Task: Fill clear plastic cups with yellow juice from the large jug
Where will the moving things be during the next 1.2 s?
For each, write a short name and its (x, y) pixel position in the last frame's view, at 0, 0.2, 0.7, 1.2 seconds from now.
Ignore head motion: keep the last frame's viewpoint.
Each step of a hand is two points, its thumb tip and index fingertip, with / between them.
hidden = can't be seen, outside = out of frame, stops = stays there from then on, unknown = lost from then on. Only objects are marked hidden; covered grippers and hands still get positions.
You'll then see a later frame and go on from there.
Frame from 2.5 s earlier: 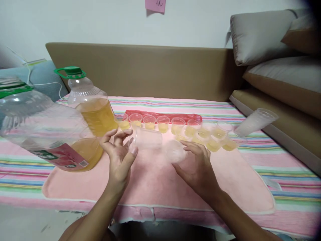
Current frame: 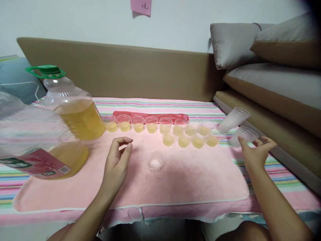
right hand: (236, 141)/(262, 140) (235, 138)/(264, 140) (247, 133)/(278, 139) (154, 173)/(164, 148)

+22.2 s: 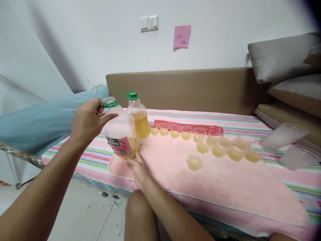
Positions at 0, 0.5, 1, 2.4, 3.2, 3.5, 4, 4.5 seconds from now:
clear plastic cup: (194, 163) (194, 163) (194, 163) (196, 158) (190, 147) (185, 141) stops
left hand: (116, 115)/(99, 115) (121, 114)/(109, 107) (165, 121)/(169, 128) (172, 135)/(172, 129) (165, 130)/(163, 124) (162, 130)/(159, 123) stops
right hand: (127, 159)/(129, 148) (137, 163)/(138, 160) (218, 136)/(216, 142) (191, 159)/(202, 151) (190, 145)/(197, 140) (184, 140)/(194, 136) stops

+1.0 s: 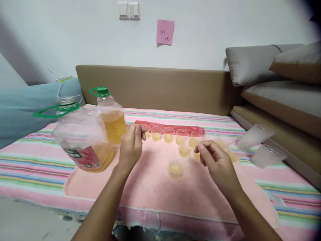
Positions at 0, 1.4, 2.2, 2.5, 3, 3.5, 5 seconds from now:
clear plastic cup: (176, 169) (177, 166) (171, 153) (166, 147) (168, 146) (168, 145) (174, 142)
left hand: (139, 126)/(145, 133) (150, 142)/(150, 134) (142, 136)/(139, 128) (138, 135)/(134, 127) (137, 136)/(134, 128) (137, 135)/(133, 128) (191, 178)/(198, 180)
right hand: (199, 143)/(198, 149) (171, 169)/(183, 158) (170, 152)/(178, 145) (164, 145)/(175, 141) (166, 144)/(175, 139) (165, 144)/(176, 139) (205, 186)/(206, 194)

